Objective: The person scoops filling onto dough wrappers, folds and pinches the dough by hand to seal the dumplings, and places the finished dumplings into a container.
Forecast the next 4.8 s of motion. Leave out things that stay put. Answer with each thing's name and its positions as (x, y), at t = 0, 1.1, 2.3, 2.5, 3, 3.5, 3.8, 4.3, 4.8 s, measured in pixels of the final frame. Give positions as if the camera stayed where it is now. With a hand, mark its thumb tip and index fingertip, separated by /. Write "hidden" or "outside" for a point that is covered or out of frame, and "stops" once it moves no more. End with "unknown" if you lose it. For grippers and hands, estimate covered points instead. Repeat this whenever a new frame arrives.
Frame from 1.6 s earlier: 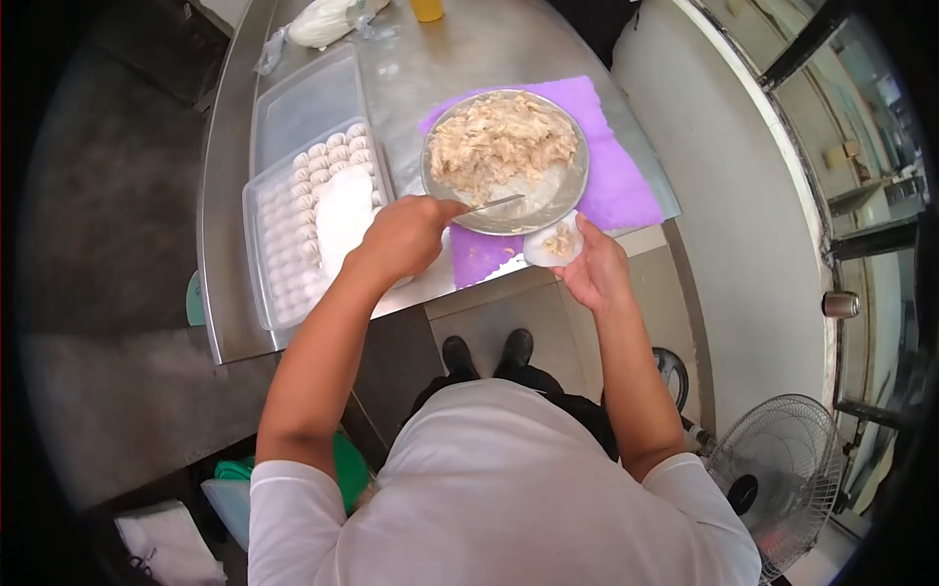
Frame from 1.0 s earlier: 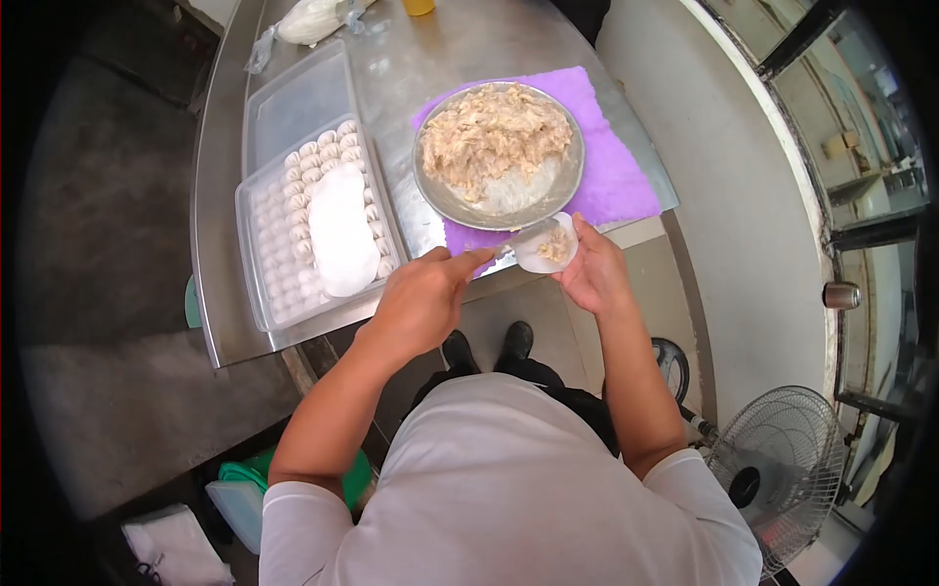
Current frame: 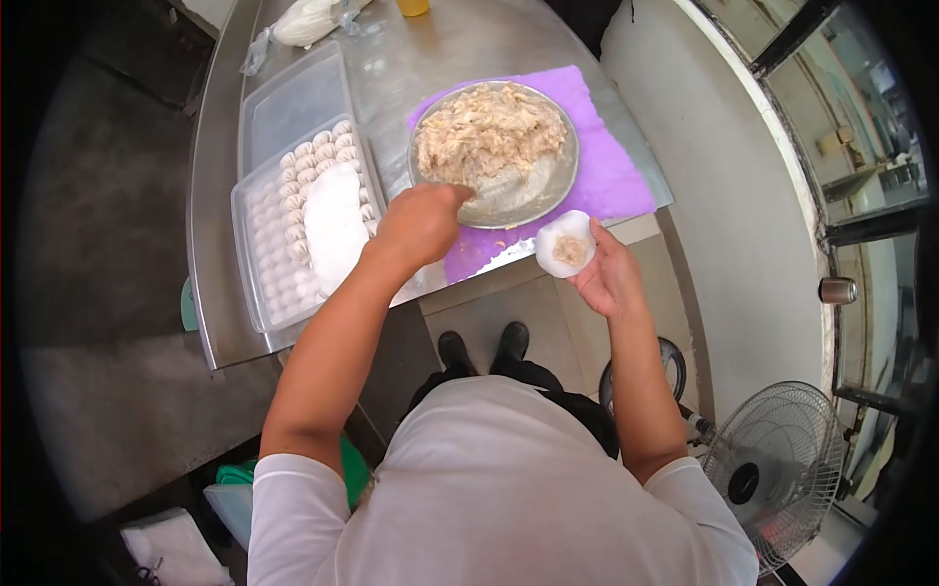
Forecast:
metal filling spatula: (478, 192) (496, 222) (466, 198) (445, 219) stops
white dough wrapper / dumpling: (565, 246) hidden (542, 249) (495, 250) (368, 360) (259, 477) (254, 493) (243, 501) (250, 505)
left hand: (447, 209)/(466, 193) (460, 242)/(486, 219) (460, 220)/(452, 188) (468, 236)/(479, 235) (378, 398)/(379, 339) (279, 496)/(250, 463) (273, 502)/(243, 480) (260, 518)/(235, 492) (272, 527)/(248, 499)

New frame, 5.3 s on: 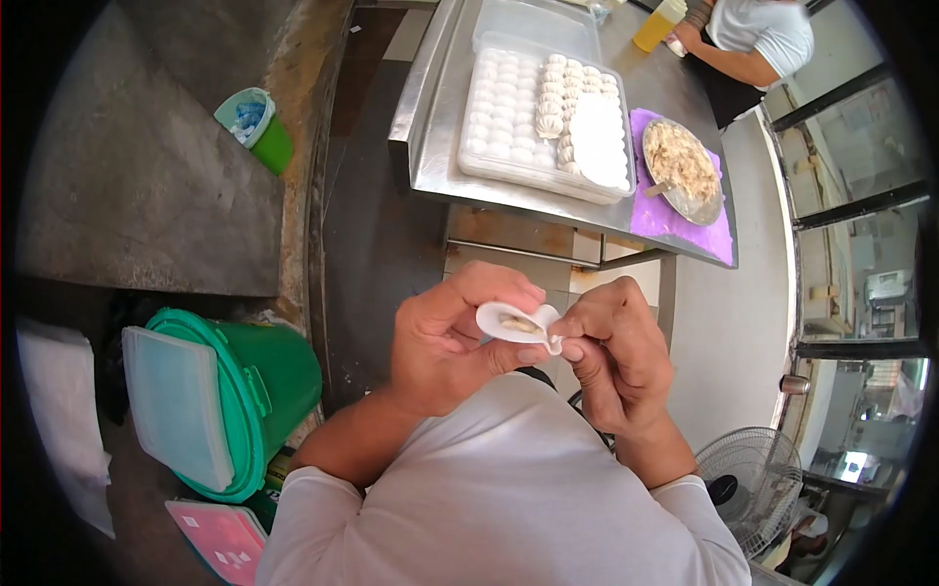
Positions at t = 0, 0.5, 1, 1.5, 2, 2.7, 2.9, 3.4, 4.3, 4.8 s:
white dough wrapper / dumpling: (518, 325) (560, 321) (620, 290) (693, 250) (682, 224) (600, 163) (585, 162) (551, 134) stops
left hand: (545, 363)/(537, 298) (558, 345)/(562, 300) (623, 297)/(622, 265) (687, 251)/(685, 231) (677, 208)/(671, 195) (606, 168)/(608, 147) (593, 167)/(589, 150) (551, 140)/(555, 126) (550, 109)/(523, 82) (531, 101)/(514, 92)
right hand: (558, 339)/(559, 326) (579, 333)/(589, 322) (635, 291)/(640, 278) (699, 245)/(701, 236) (686, 220)/(686, 205) (618, 155)/(616, 177) (604, 155)/(603, 178) (614, 161)/(611, 172) (602, 117)/(606, 112) (599, 121)/(600, 117)

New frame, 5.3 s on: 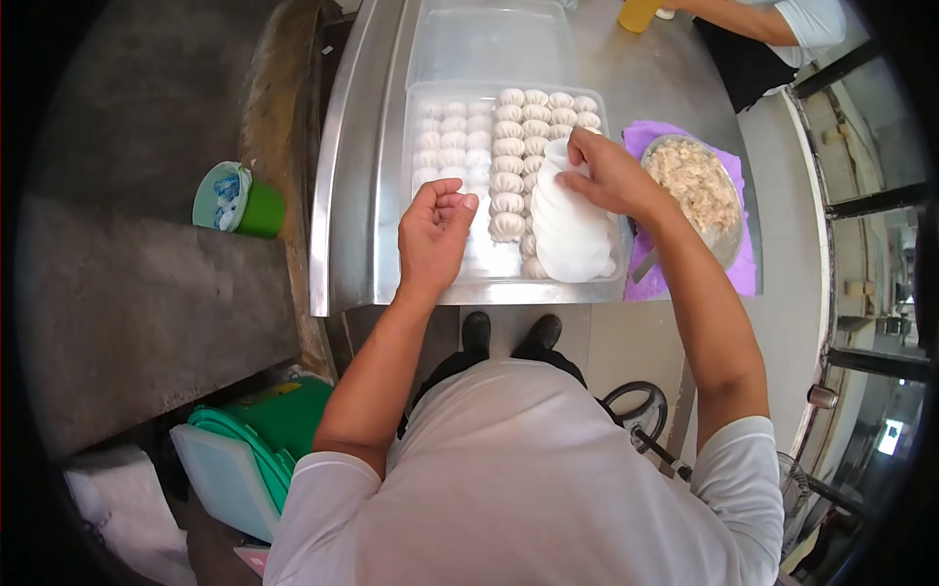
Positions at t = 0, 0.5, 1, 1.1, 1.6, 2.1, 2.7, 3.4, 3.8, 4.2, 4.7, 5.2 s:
metal filling spatula: (647, 262) (647, 262) (647, 262) (677, 243) (702, 206) (672, 254) (696, 274) (691, 235) (650, 228) (661, 244) (654, 232) (658, 261)
white dough wrapper / dumpling: (565, 167) (657, 171) (708, 292) (700, 315) (723, 320) (727, 289) (747, 286) (741, 296) (730, 304) (722, 300) (716, 296) (713, 293)
left hand: (474, 199)/(463, 185) (515, 199)/(503, 169) (705, 321)/(713, 299) (710, 299)/(715, 278) (707, 233)/(718, 220) (689, 270)/(696, 263) (709, 302)/(729, 289) (700, 258)/(711, 247) (669, 257)/(677, 243) (674, 264)/(682, 254) (668, 252)/(679, 246) (677, 270)/(687, 264)
right hand: (574, 169)/(578, 162) (681, 159)/(672, 142) (728, 289)/(703, 284) (727, 297)/(707, 286) (742, 316)/(728, 302) (746, 286)/(733, 273) (766, 283)/(749, 266) (761, 292)/(748, 281) (748, 298)/(735, 288) (741, 293)/(728, 284) (736, 288)/(720, 278) (734, 282)/(717, 271)

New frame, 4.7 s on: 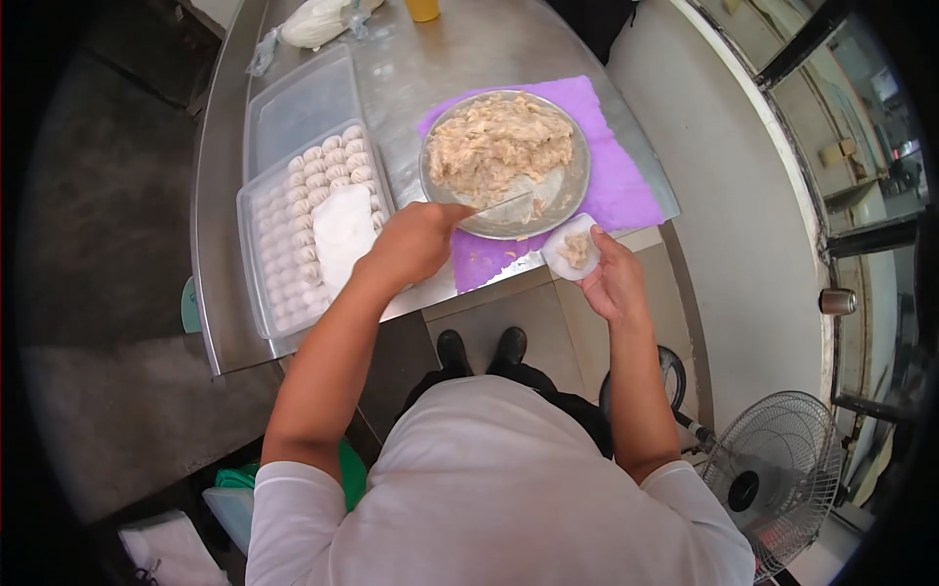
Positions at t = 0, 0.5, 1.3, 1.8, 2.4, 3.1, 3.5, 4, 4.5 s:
metal filling spatula: (484, 208) (493, 236) (527, 261) (531, 277) (473, 209) (467, 216) stops
white dough wrapper / dumpling: (572, 248) (561, 246) (565, 250) (572, 247) (580, 265) (493, 335) (335, 458) (276, 512) (300, 553)
left hand: (448, 232)/(470, 217) (450, 249)/(474, 235) (473, 275)/(508, 256) (472, 297)/(514, 272) (488, 228)/(486, 201) (464, 359)/(482, 307) (370, 488)/(354, 411) (313, 538)/(271, 514) (348, 560)/(306, 552)
right hand: (598, 227)/(574, 224) (585, 222)/(562, 217) (599, 227)/(566, 223) (608, 226)/(576, 222) (605, 246)/(580, 236) (517, 381)/(528, 318) (376, 497)/(364, 464) (315, 530)/(298, 513) (323, 572)/(312, 568)

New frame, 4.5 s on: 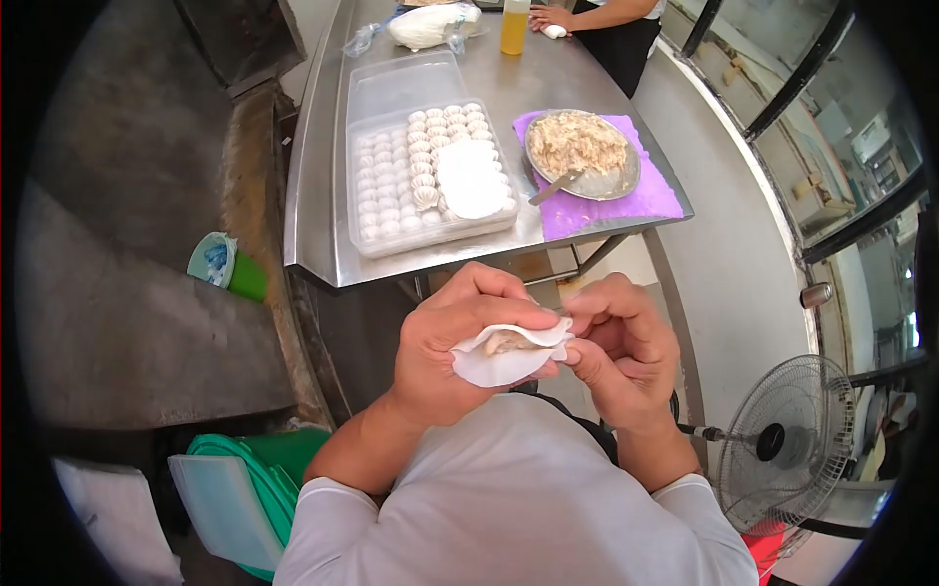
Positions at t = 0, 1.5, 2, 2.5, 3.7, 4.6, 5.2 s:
white dough wrapper / dumpling: (508, 350) (514, 325) (536, 315) (530, 304) (563, 247) (639, 208) (637, 204)
left hand: (549, 378)/(549, 310) (520, 356)/(512, 304) (543, 339)/(538, 303) (522, 308)/(514, 281) (558, 232)/(557, 220) (627, 211)/(636, 194) (618, 199)/(632, 183)
right hand: (568, 341)/(571, 316) (538, 333)/(537, 319) (552, 316)/(556, 305) (542, 307)/(545, 297) (575, 253)/(574, 244) (646, 218)/(651, 211) (642, 210)/(647, 204)

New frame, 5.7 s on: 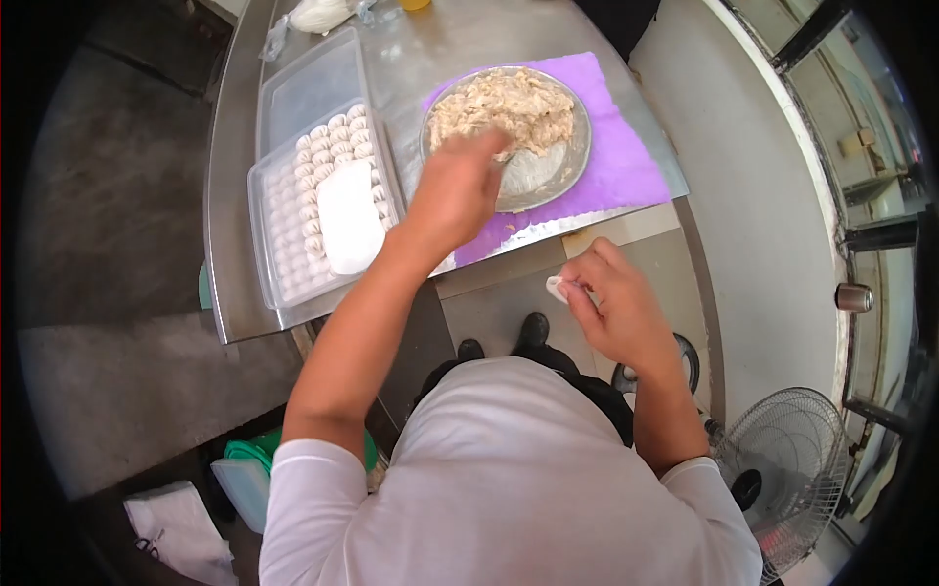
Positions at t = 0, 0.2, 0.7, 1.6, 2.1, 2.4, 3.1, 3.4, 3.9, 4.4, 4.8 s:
white dough wrapper / dumpling: (559, 287) (580, 293) (539, 307) (353, 312) (279, 292) (257, 286) (311, 264) stops
round white dough wrapper: hidden hidden hidden hidden hidden hidden (315, 208) (315, 208) (320, 203) (343, 177) (299, 172)
left hand: (489, 170)/(498, 146) (480, 189)/(482, 162) (489, 314)/(490, 286) (343, 320)/(352, 285) (280, 304)/(276, 281) (258, 294)/(254, 275) (310, 267)/(305, 254) (319, 268)/(299, 248) (279, 271)/(275, 267) (286, 279)/(280, 271) (265, 260)/(259, 238)
right hand: (570, 288)/(573, 282) (593, 292)/(596, 289) (554, 313)/(546, 300) (356, 298)/(379, 314) (297, 286)/(315, 279) (320, 257)/(278, 209) (324, 219)/(332, 180) (328, 219)/(333, 203) (330, 214)/(332, 205) (349, 159)/(347, 154) (312, 150)/(298, 144)

